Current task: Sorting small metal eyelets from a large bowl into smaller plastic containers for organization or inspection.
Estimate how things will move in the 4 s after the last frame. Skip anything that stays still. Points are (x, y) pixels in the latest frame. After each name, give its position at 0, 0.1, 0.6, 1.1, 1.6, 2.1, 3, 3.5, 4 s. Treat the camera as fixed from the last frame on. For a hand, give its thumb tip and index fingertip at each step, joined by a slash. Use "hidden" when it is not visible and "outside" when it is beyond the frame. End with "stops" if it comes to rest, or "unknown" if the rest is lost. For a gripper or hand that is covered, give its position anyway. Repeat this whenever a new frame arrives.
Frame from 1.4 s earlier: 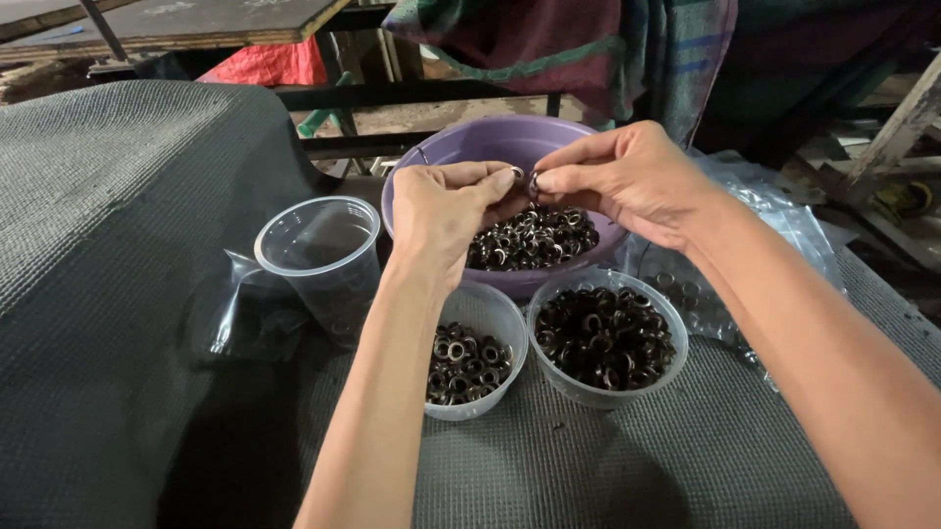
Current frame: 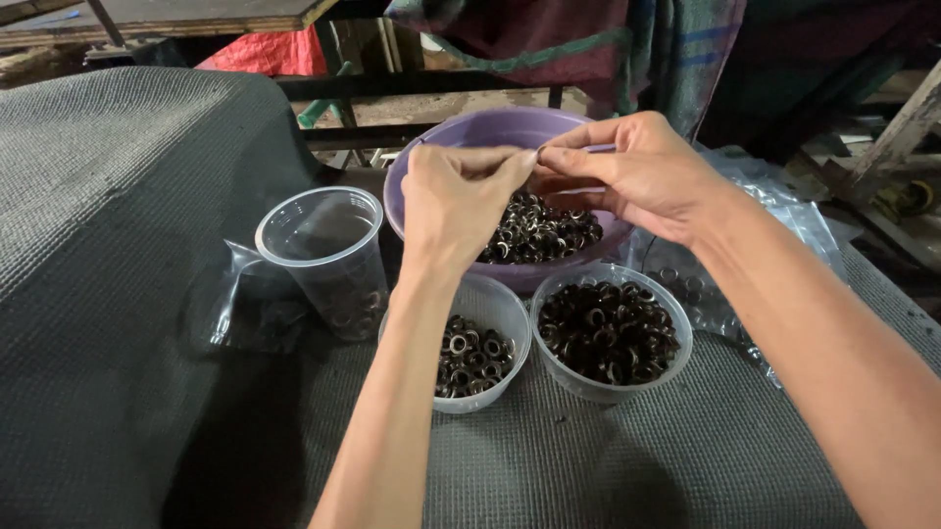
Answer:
small dark metal eyelet: hidden hidden (512, 154) (519, 158) (527, 163) (535, 167) hidden hidden hidden
small dark metal eyelet: hidden hidden hidden hidden hidden hidden (535, 199) (521, 186) (526, 173)
left hand: (529, 162)/(533, 151) (528, 160)/(531, 144) (372, 191)/(346, 168) (436, 133)/(444, 108) (514, 164)/(517, 160) (529, 166)/(534, 173) (476, 238)/(471, 210) (520, 204)/(521, 175) (526, 198)/(510, 165)
right hand: (542, 153)/(541, 156) (537, 148)/(534, 150) (535, 202)/(519, 187) (530, 202)/(527, 203) (545, 165)/(544, 151) (546, 172)/(549, 140) (540, 211)/(525, 190) (534, 203)/(508, 180) (534, 172)/(529, 169)

